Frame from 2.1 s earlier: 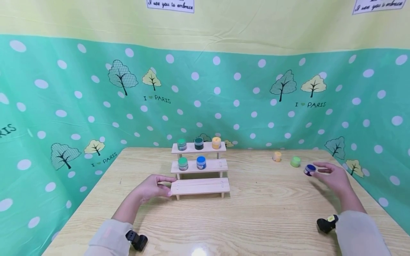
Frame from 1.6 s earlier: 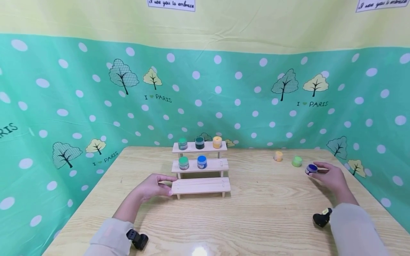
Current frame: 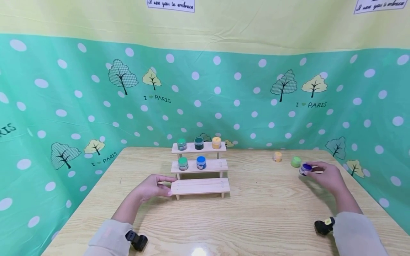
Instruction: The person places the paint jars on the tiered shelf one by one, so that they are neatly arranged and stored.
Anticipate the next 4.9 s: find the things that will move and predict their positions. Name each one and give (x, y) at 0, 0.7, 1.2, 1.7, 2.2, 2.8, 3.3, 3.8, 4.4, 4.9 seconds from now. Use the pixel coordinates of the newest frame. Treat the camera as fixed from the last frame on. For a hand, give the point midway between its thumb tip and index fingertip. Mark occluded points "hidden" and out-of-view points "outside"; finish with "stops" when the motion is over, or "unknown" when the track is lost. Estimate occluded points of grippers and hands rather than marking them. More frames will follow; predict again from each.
dark purple paint jar: (306, 169) (298, 171) (290, 171) (283, 171) (276, 171) (263, 171) (253, 171) (243, 170) (231, 166) (223, 165)
right hand: (305, 169) (299, 171) (291, 171) (283, 171) (276, 171) (263, 171) (252, 172) (241, 171) (229, 167) (221, 165)

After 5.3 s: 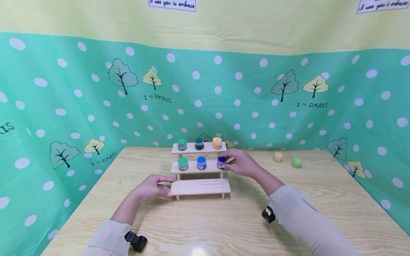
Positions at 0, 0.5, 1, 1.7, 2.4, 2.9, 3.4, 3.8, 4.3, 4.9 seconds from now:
right hand: (219, 163) (218, 162) (223, 163) (237, 168) (257, 167) (272, 164) (285, 164) (292, 163) (298, 163) (297, 163)

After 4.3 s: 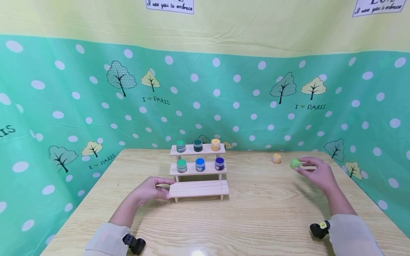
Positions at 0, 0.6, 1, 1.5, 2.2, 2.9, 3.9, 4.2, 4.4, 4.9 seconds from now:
lime green paint jar: (295, 164) (295, 164) (295, 164) (295, 164) (292, 166) (292, 166) (281, 165) (277, 166) (275, 166) (266, 169)
right hand: (297, 164) (296, 165) (295, 166) (294, 166) (293, 166) (292, 165) (281, 165) (278, 166) (275, 166) (266, 169)

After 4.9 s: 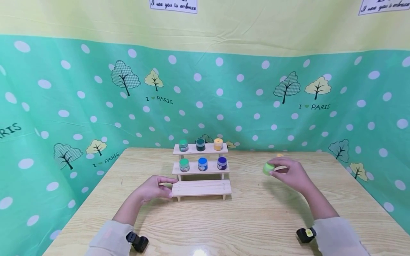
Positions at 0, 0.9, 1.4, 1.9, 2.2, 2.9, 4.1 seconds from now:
lime green paint jar: (268, 169) (249, 174) (237, 176) (220, 179) (212, 182) (199, 186) (195, 186)
right hand: (268, 169) (248, 175) (235, 177) (219, 179) (209, 184) (195, 186) (195, 185)

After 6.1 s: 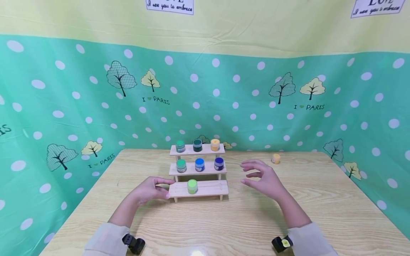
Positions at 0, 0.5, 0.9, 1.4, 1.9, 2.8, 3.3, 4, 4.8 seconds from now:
right hand: (240, 175) (255, 172) (264, 170) (272, 166) (275, 163) (277, 162) (274, 160) stops

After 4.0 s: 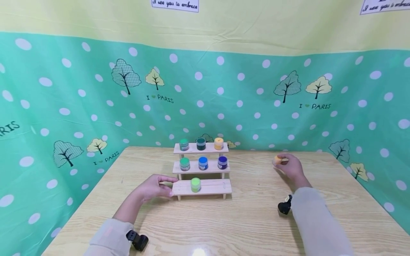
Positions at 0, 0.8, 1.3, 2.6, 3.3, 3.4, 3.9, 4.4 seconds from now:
pale orange paint jar: (277, 161) (276, 162) (274, 161) (262, 163) (250, 168) (248, 169) (240, 173) (230, 176)
right hand: (276, 161) (276, 161) (275, 160) (263, 164) (250, 170) (248, 171) (240, 175) (230, 178)

